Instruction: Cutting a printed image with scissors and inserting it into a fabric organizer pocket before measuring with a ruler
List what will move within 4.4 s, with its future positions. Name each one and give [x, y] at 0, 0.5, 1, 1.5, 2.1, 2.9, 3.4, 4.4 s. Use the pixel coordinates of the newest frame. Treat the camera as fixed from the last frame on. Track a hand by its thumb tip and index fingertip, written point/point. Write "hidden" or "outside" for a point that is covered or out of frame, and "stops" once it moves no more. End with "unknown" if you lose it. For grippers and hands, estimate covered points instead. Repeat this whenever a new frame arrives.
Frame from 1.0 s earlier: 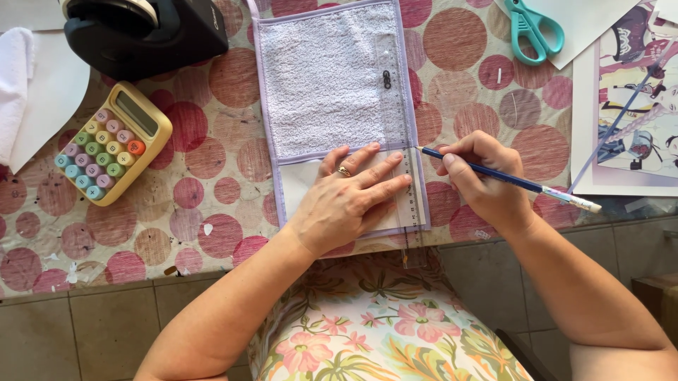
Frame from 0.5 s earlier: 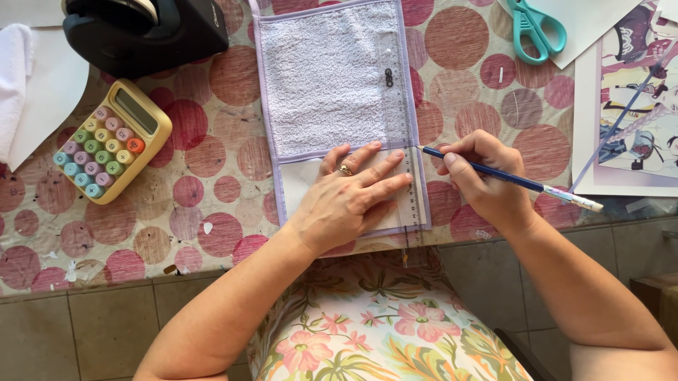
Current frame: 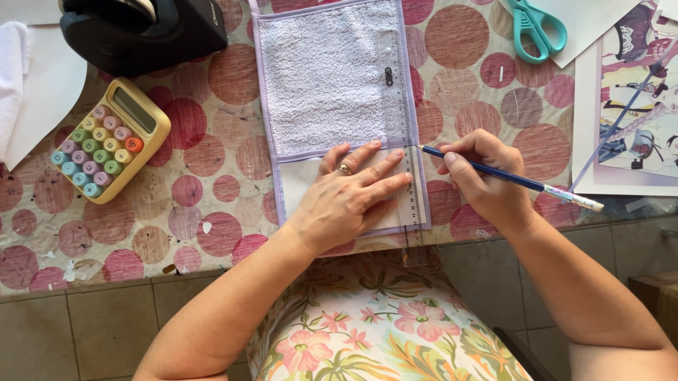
blue pencil: [511, 178] [507, 177] [503, 180] [517, 191] [518, 183] [503, 180] [502, 180] [519, 190]
right hand: [451, 155]/[443, 151] [450, 157]/[442, 151] [446, 157]/[438, 153] [448, 179]/[446, 185] [453, 164]/[446, 166] [445, 156]/[439, 152] [445, 156]/[438, 152] [447, 194]/[445, 201]

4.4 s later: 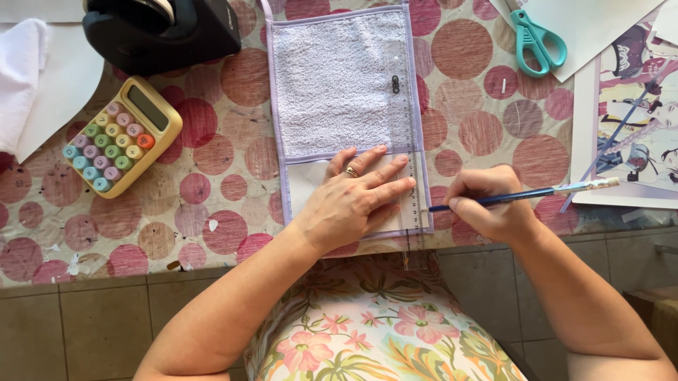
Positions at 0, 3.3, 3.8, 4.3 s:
clear plastic ruler: [407, 153] hidden hidden [491, 211]
left hand: [396, 208]/[413, 181] [406, 203]/[407, 185] [407, 197]/[398, 181] [364, 187]/[388, 193]

